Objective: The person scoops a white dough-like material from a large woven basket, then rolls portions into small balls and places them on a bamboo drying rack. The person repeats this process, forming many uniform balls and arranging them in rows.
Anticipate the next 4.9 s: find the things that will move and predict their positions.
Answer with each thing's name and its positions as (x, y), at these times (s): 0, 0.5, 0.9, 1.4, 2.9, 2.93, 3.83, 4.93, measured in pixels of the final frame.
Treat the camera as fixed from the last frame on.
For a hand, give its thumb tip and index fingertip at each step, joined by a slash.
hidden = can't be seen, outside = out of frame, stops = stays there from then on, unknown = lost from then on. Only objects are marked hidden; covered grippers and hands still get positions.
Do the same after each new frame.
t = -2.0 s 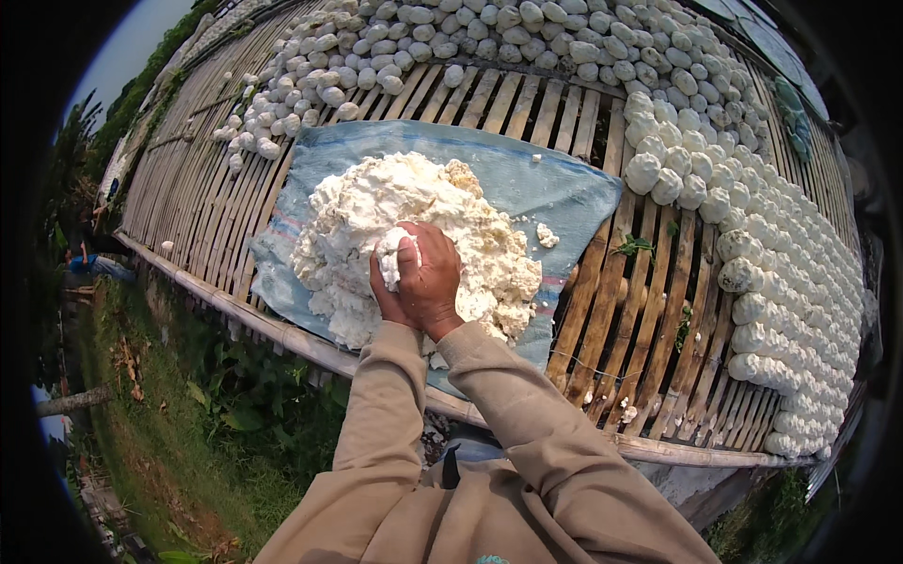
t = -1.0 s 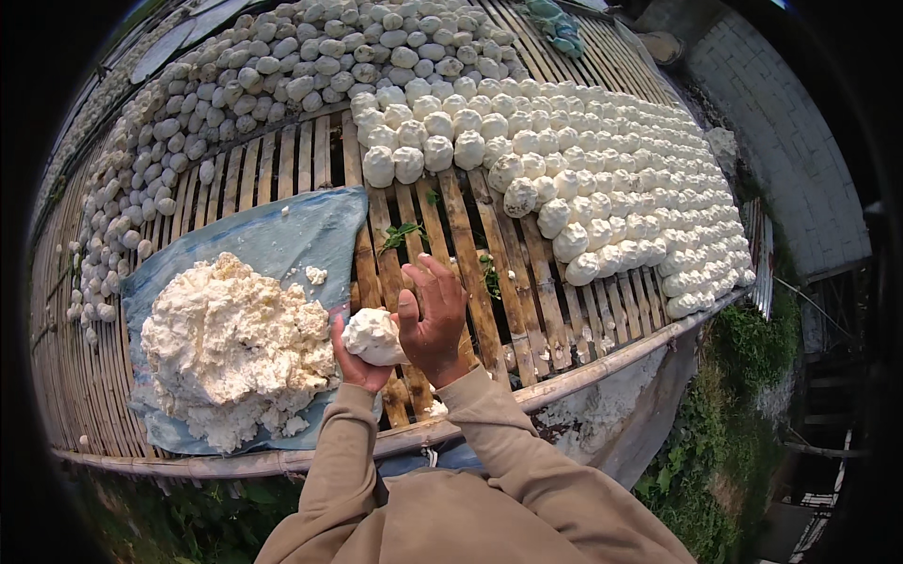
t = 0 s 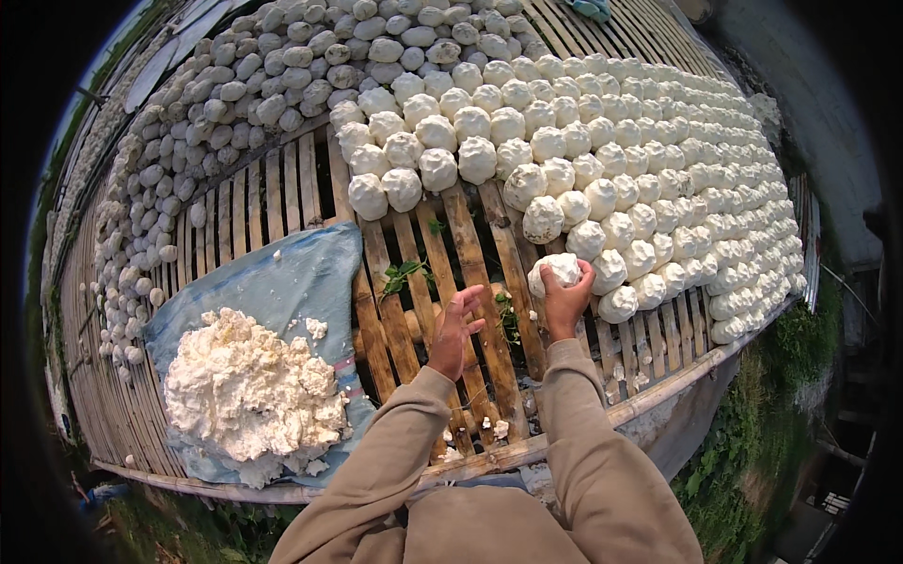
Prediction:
white dough ball: (556, 278) (553, 257) stops
white dough ball: hidden hidden hidden (254, 402) (285, 440) (282, 440) (322, 434) (503, 389)
left hand: (453, 298)/(475, 292) (268, 412)/(258, 402) (272, 410)/(250, 394) (276, 385)/(272, 376) (266, 434)/(286, 401) (263, 438)/(284, 401) (309, 390)/(353, 365) (456, 350)/(486, 334)
right hand: (542, 268)/(576, 260) (380, 374)/(375, 329) (278, 421)/(250, 391) (290, 417)/(278, 375) (232, 412)/(229, 390) (230, 409)/(225, 387) (321, 402)/(323, 375) (484, 373)/(489, 340)

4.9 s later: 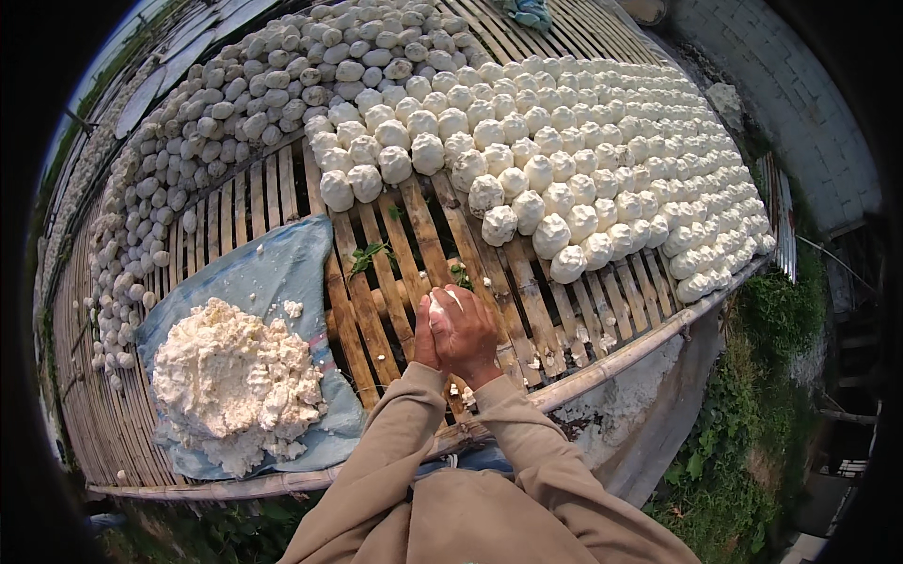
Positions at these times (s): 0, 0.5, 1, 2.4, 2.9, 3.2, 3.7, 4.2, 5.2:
white dough ball: (443, 310) (519, 298) (522, 249) stops
white dough ball: hidden hidden hidden (259, 409) (275, 414) (290, 439) (284, 425) (269, 418) (388, 366)
left hand: (411, 304)/(441, 296) (465, 263)/(489, 267) (352, 348)/(356, 342) (241, 408)/(258, 384) (250, 413)/(275, 387) (256, 435)/(277, 419) (250, 426)/(269, 409) (249, 415)/(264, 394) (349, 353)/(383, 340)
right hand: (432, 312)/(438, 287) (509, 293)/(535, 279) (488, 256)/(526, 232) (232, 398)/(232, 380) (252, 405)/(254, 391) (271, 389)/(263, 372) (253, 391)/(247, 372) (241, 434)/(238, 408) (375, 346)/(383, 321)

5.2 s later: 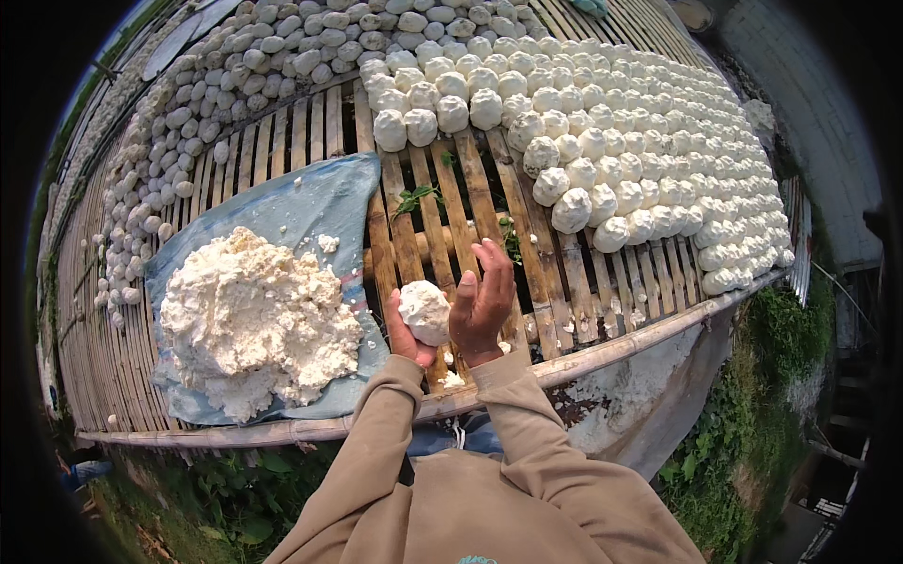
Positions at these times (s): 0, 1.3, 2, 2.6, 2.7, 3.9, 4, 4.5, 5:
white dough ball: (423, 312) (586, 240) stops
white dough ball: hidden hidden (255, 295) (235, 302) (263, 304) (623, 265) (645, 263) (701, 248) (697, 243)
left hand: (390, 290)/(427, 281) (255, 319)/(247, 311) (237, 293)/(252, 282) (218, 305)/(243, 282) (235, 304)/(264, 280) (589, 240)/(603, 253) (623, 243)/(631, 260) (616, 272)/(610, 281) (469, 296)/(469, 299)
right hand: (430, 278)/(438, 255) (321, 305)/(313, 267) (251, 293)/(259, 281) (221, 293)/(227, 275) (239, 279)/(244, 255) (643, 252)/(644, 241) (644, 252)/(649, 247) (690, 242)/(710, 247) (553, 234)/(566, 208)

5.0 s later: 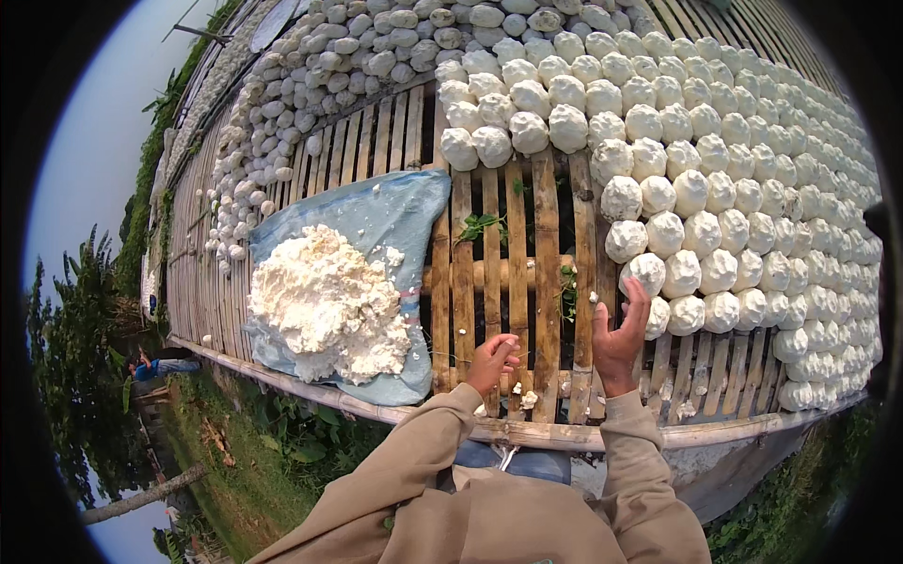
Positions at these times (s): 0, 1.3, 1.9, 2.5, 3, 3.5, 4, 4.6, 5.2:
white dough ball: hidden (353, 302) (362, 325) (390, 332) (451, 350) (592, 367) (732, 380) (771, 343) (771, 343)
left hand: (510, 340)/(516, 339) (344, 278)/(372, 273) (332, 309)/(367, 296) (363, 313)/(397, 306) (420, 312)/(465, 311) (556, 312)/(597, 324) (708, 358)/(707, 354) (542, 361)/(546, 360) (330, 324)/(327, 312)
right hand: (602, 307)/(627, 279) (332, 290)/(350, 268) (329, 308)/(339, 288) (361, 319)/(375, 299) (463, 341)/(486, 315) (637, 368)/(658, 345) (731, 371)/(752, 378) (706, 319)/(744, 319) (353, 321)/(368, 302)

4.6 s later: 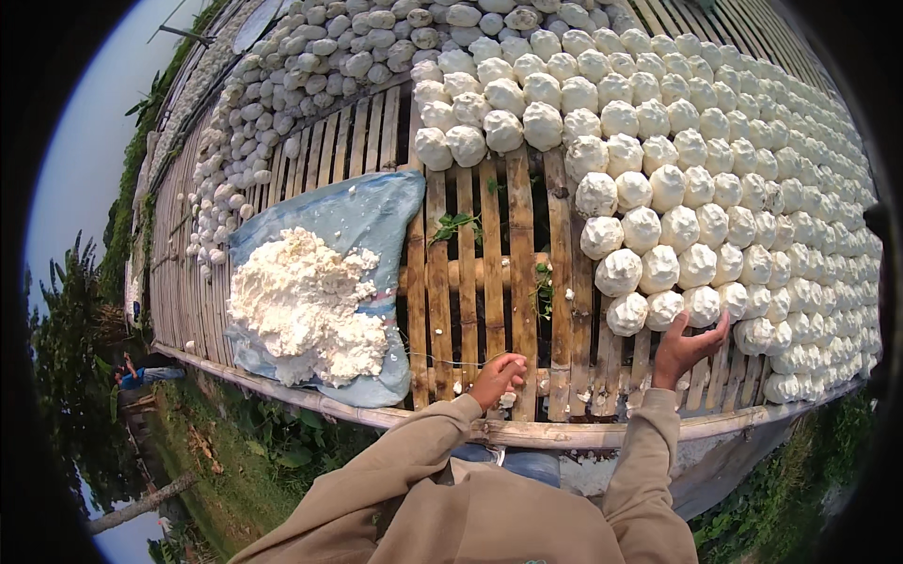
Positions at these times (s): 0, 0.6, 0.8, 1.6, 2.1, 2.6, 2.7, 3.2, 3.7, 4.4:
white dough ball: hidden hidden (347, 314) (313, 319) (392, 301) (558, 347) (610, 354) (719, 402) (767, 369) (767, 369)
left hand: (519, 360)/(524, 358) (308, 327)/(305, 315) (338, 313)/(342, 305) (307, 312)/(320, 300) (378, 292)/(414, 285) (540, 302)/(579, 315) (584, 310)/(617, 324) (712, 361)/(712, 364) (615, 382)/(620, 388) (305, 281)/(305, 270)
right hand: (686, 313)/(724, 313) (331, 323)/(346, 304) (352, 308)/(354, 311) (301, 307)/(308, 295) (370, 309)/(381, 286) (579, 340)/(609, 317) (627, 358)/(650, 336) (725, 402)/(733, 399) (746, 369)/(764, 385) (337, 285)/(338, 259)

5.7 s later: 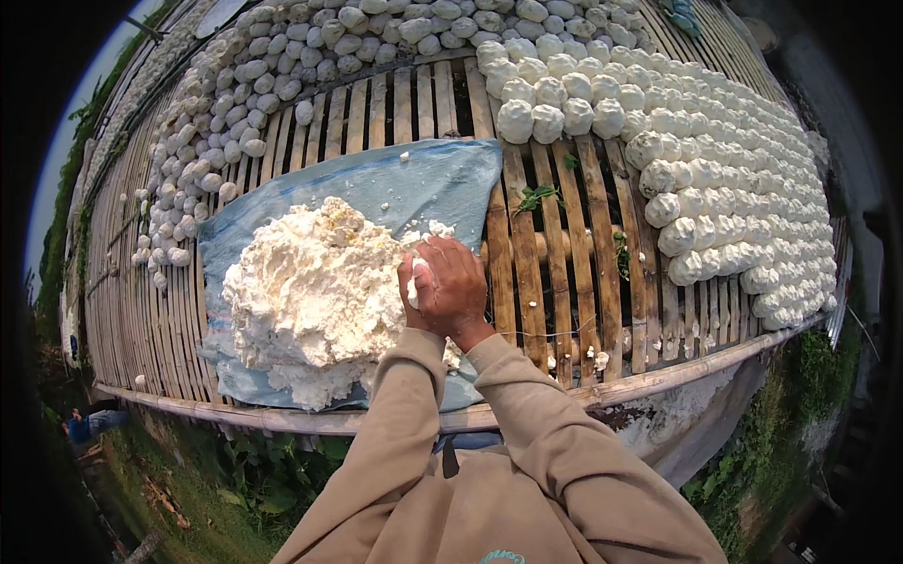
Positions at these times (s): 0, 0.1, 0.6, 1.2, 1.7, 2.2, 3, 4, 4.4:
white dough ball: (422, 279) (455, 274) (646, 268) (754, 329) (766, 325) stops
white dough ball: hidden hidden hidden hidden hidden hidden (400, 275) (395, 302) (475, 294)
left hand: (380, 273)/(418, 251) (412, 261)/(457, 249) (600, 238)/(624, 247) (749, 303)/(740, 318) (724, 312)/(715, 322) (602, 307)/(597, 309) (401, 272)/(391, 271) (368, 293)/(401, 277) (446, 273)/(473, 265)
right hand: (411, 266)/(421, 239) (469, 252)/(484, 218) (660, 257)/(665, 242) (740, 323)/(746, 325) (760, 322)/(769, 335) (743, 304)/(753, 305) (395, 287)/(392, 262) (398, 276)/(404, 256) (478, 281)/(488, 261)

